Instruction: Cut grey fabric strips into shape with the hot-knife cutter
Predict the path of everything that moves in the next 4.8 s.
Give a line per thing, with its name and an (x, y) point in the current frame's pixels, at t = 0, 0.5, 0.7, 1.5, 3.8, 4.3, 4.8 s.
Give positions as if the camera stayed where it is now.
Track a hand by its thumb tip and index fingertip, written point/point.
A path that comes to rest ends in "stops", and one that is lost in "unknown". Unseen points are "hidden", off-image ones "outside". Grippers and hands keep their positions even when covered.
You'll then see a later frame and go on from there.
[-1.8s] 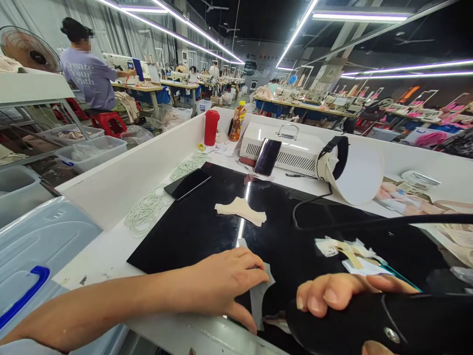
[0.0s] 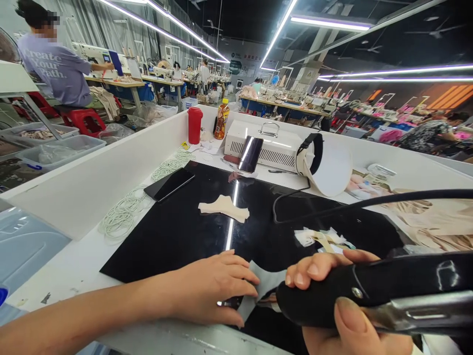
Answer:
black hot-knife cutter: (388, 293) (379, 310) (376, 310) (404, 265) hidden hidden hidden
thin grey fabric piece: (262, 283) (261, 284) (261, 283) (258, 285) (239, 263) (230, 218) (224, 206)
left hand: (244, 324)/(263, 305) (245, 327)/(264, 307) (246, 327)/(263, 308) (255, 338)/(272, 289) (239, 256)/(240, 238) (227, 221)/(224, 208) (220, 202)/(222, 196)
right hand: (339, 292)/(348, 257) (337, 315)/(339, 268) (331, 311)/(337, 269) (350, 252)/(368, 236) (252, 244)/(252, 244) (241, 222)/(239, 223) (231, 201)/(228, 205)

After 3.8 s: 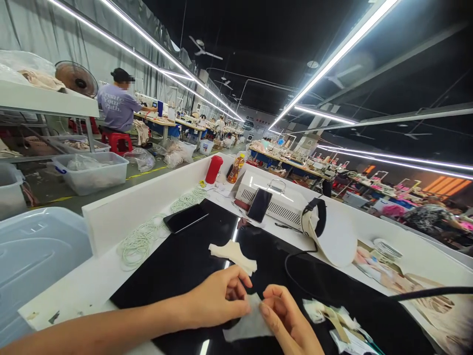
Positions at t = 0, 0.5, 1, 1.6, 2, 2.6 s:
thin grey fabric piece: (250, 321) (242, 266) (235, 251) (233, 250) (238, 250) (240, 252)
left hand: (249, 313)/(249, 291) (237, 269)/(235, 253) (230, 245)/(233, 240) (227, 244)/(229, 239) (230, 242)/(228, 233) outside
right hand: (263, 302)/(261, 302) (251, 273)/(248, 274) (241, 248)/(236, 250) (236, 251)/(239, 249) (234, 287)/(235, 278) outside

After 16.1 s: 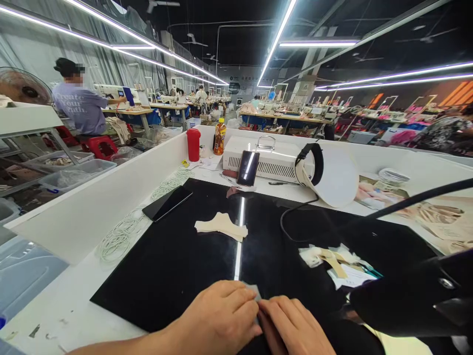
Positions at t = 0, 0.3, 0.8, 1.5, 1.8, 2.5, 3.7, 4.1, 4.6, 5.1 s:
black hot-knife cutter: (436, 298) (436, 298) (436, 298) (386, 251) (355, 252) (346, 250) (346, 245) (437, 304) outside (462, 321)
thin grey fabric piece: (253, 294) (254, 294) (269, 320) (271, 324) (271, 324) (270, 322) (270, 322) (271, 321) (274, 325) (276, 328)
left hand: (264, 325)/(261, 310) (264, 329)/(259, 312) (271, 344)/(257, 319) (269, 343)/(257, 321) (272, 346)/(258, 320) (270, 346)/(256, 319) (274, 351)/(259, 319) (272, 354)/(263, 327) outside/(268, 324) outside/(294, 342)

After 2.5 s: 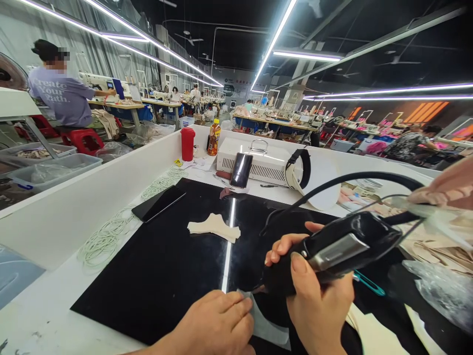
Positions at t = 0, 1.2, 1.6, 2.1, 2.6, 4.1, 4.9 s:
black hot-knife cutter: (334, 250) (335, 246) (410, 299) (450, 315) (430, 313) (358, 292) (314, 283)
thin grey fabric piece: (262, 322) (262, 322) (263, 321) (266, 325) (268, 328) (232, 321) (220, 332)
left hand: (262, 346)/(248, 320) (265, 351)/(251, 320) (264, 354)/(255, 327) outside/(260, 324) outside/(284, 341) (214, 345)/(222, 314) (212, 341)/(212, 334)
right hand: (291, 247)/(306, 227) (290, 247)/(304, 226) (353, 296)/(354, 259) (385, 304)/(391, 271) (365, 301)/(374, 271) (300, 308)/(311, 267) (252, 297)/(269, 258)

